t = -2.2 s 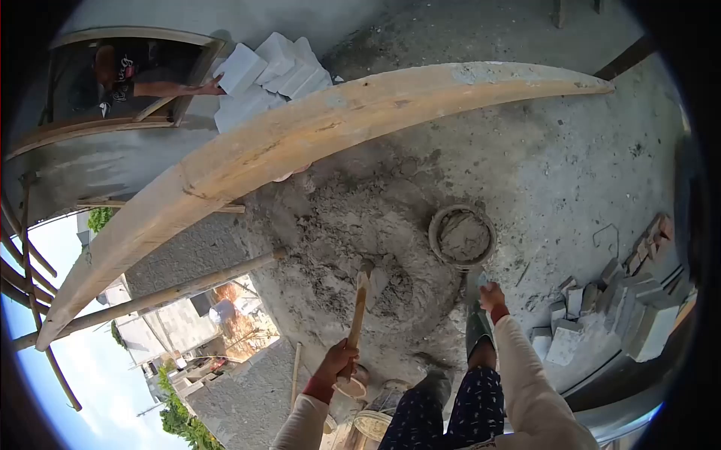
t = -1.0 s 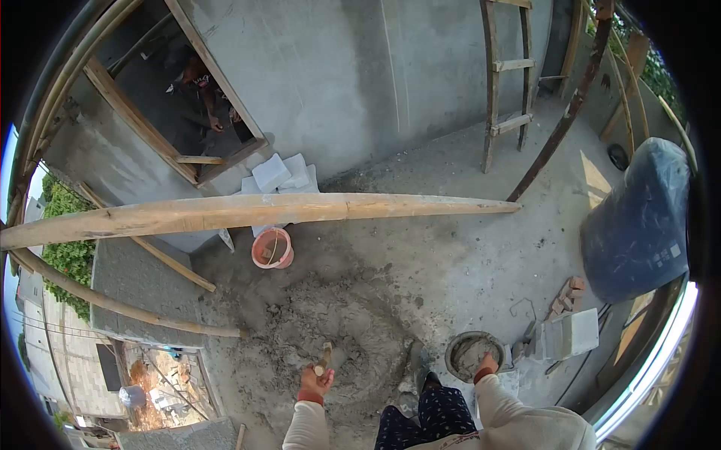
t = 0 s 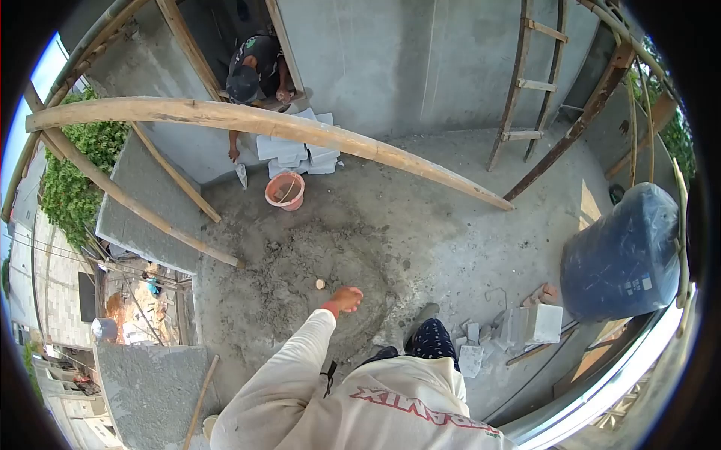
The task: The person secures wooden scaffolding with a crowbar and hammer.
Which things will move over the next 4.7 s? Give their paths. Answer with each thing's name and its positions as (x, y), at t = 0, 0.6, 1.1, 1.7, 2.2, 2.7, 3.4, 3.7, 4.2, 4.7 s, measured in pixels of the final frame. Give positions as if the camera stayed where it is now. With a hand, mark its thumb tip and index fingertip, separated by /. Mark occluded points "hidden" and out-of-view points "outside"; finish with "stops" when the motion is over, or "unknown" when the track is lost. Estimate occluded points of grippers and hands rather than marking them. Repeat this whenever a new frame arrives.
grey bucket of mortar: (471, 375) (486, 363) (501, 331) (501, 311) (536, 296) (576, 265) (595, 218) (598, 210) (598, 205) (598, 199)
left hand: (361, 296)/(362, 296) (405, 245)/(404, 246) (451, 206)/(450, 207) (559, 185)/(557, 187) (583, 171)/(580, 173) (576, 154)/(574, 156) (582, 118)/(581, 119) (574, 112)/(573, 112) (576, 109)/(574, 110) (561, 117)/(559, 119)
right hand: (471, 388)/(468, 394) (498, 389)/(490, 385) (515, 349)/(508, 346) (514, 319)/(509, 316) (547, 293)/(542, 290) (589, 261)/(585, 260) (609, 217)/(606, 217) (610, 205)/(607, 205) (611, 199)/(607, 200) (612, 195)/(608, 196)

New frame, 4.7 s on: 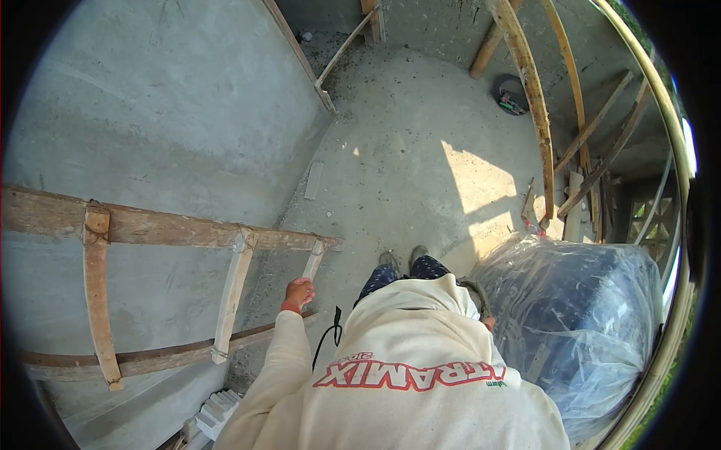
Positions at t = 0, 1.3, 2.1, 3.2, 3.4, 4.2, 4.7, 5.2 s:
grey bucket of mortar: (473, 300) (418, 225) (370, 223) stops
left hand: (309, 282)/(310, 279) (348, 373)/(349, 371) (388, 362)/(389, 360) (399, 364)/(404, 355) (404, 351)/(408, 339) (418, 330)/(415, 329) (417, 357)/(416, 355) (436, 390)/(434, 384)
right hand: (496, 315)/(488, 317) (408, 235)/(415, 228) (380, 242)/(378, 234) (389, 331)/(381, 326) (400, 284)/(402, 279) (362, 325)/(371, 320) (394, 322)/(391, 311) (371, 386)/(352, 381)

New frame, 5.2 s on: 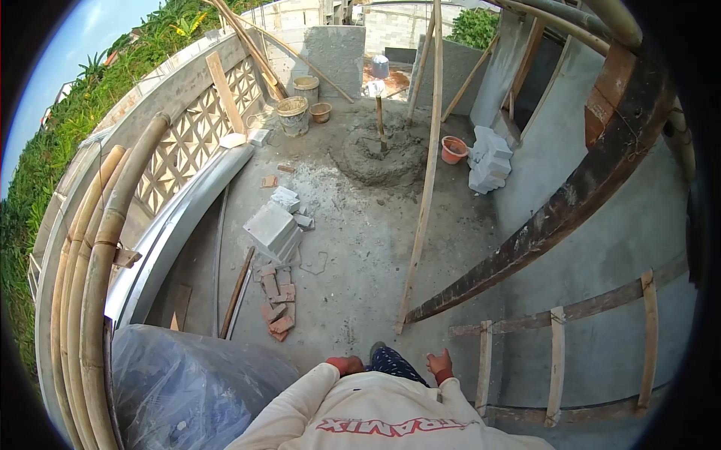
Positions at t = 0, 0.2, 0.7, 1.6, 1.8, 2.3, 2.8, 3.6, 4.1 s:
left hand: (359, 375)/(358, 373) (350, 362)/(349, 360) (355, 291)/(353, 295) unknown
right hand: (428, 356)/(444, 348) (429, 332)/(451, 327) (425, 321)/(445, 320) unknown

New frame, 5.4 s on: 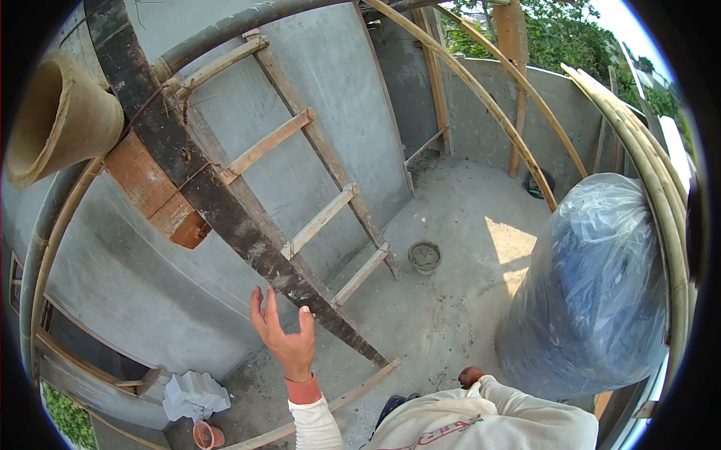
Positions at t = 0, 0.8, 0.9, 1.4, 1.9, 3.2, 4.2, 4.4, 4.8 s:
left hand: (301, 311)/(271, 289) (299, 305)/(277, 294) (297, 313)/(278, 307) (413, 327)/(409, 319) (451, 230)/(445, 223) (421, 311)/(419, 313) (433, 213)/(432, 217) (446, 207)/(444, 212) (442, 195)/(439, 201)
right hand: (459, 379)/(458, 380) (456, 383)/(456, 384) (454, 385)/(455, 384) (455, 363)/(456, 363) (482, 305)/(483, 308) (482, 234)/(492, 228) (489, 110)/(496, 96) (492, 103)/(502, 91) (491, 104)/(497, 89)

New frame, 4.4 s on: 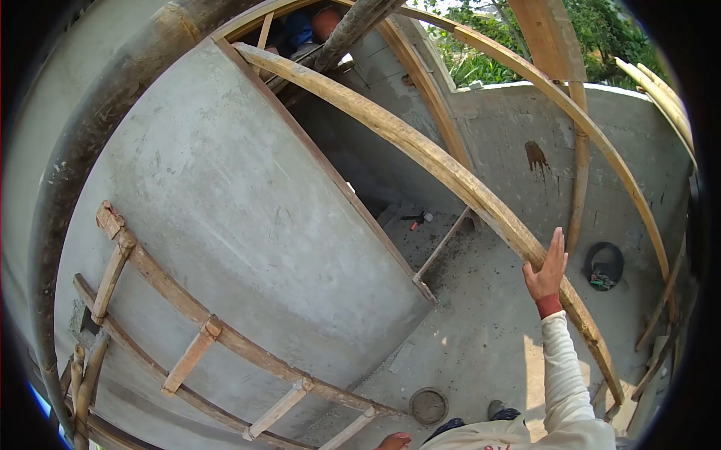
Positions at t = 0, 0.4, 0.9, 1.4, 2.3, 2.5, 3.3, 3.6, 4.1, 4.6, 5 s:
left hand: (410, 438)/(409, 438) (408, 423)/(408, 421) (421, 419)/(417, 418) (431, 411)/(430, 409) (438, 417)/(438, 416) (438, 418)/(438, 416) (434, 422)/(435, 419) (426, 445)/(426, 446) outside outside outside
right hand: (530, 265)/(557, 230) (528, 265)/(547, 224) (530, 262)/(540, 229) (529, 263)/(539, 230) (528, 263)/(537, 236) (529, 263)/(537, 238) (529, 264)/(536, 236) (527, 267)/(536, 235) outside outside outside

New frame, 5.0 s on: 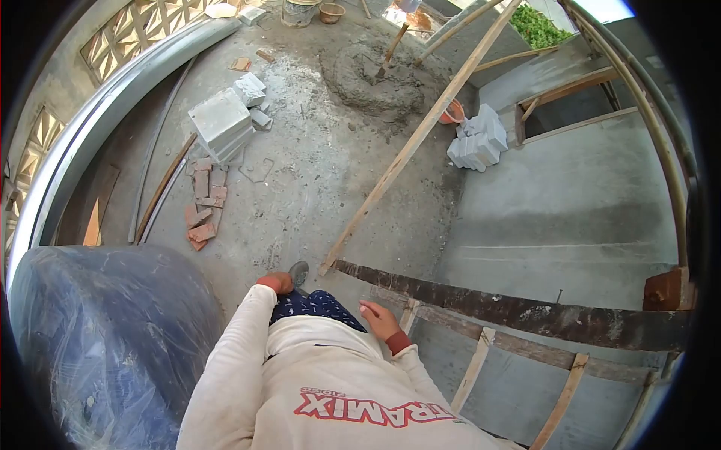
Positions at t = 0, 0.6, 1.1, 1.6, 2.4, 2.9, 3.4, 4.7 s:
left hand: (292, 288)/(288, 286) (327, 176)/(326, 174) (339, 148)/(337, 149) (356, 143)/(350, 146) (491, 140)/(485, 139) (490, 125)/(485, 123) (523, 90)/(525, 88) (572, 95)/(575, 87)
right hand: (363, 310)/(361, 304) (397, 247)/(400, 244) (427, 236)/(421, 243) (461, 169)/(459, 176) (535, 185)/(533, 187) (533, 151)/(533, 151) (533, 128)/(533, 130) (537, 138)/(534, 139)

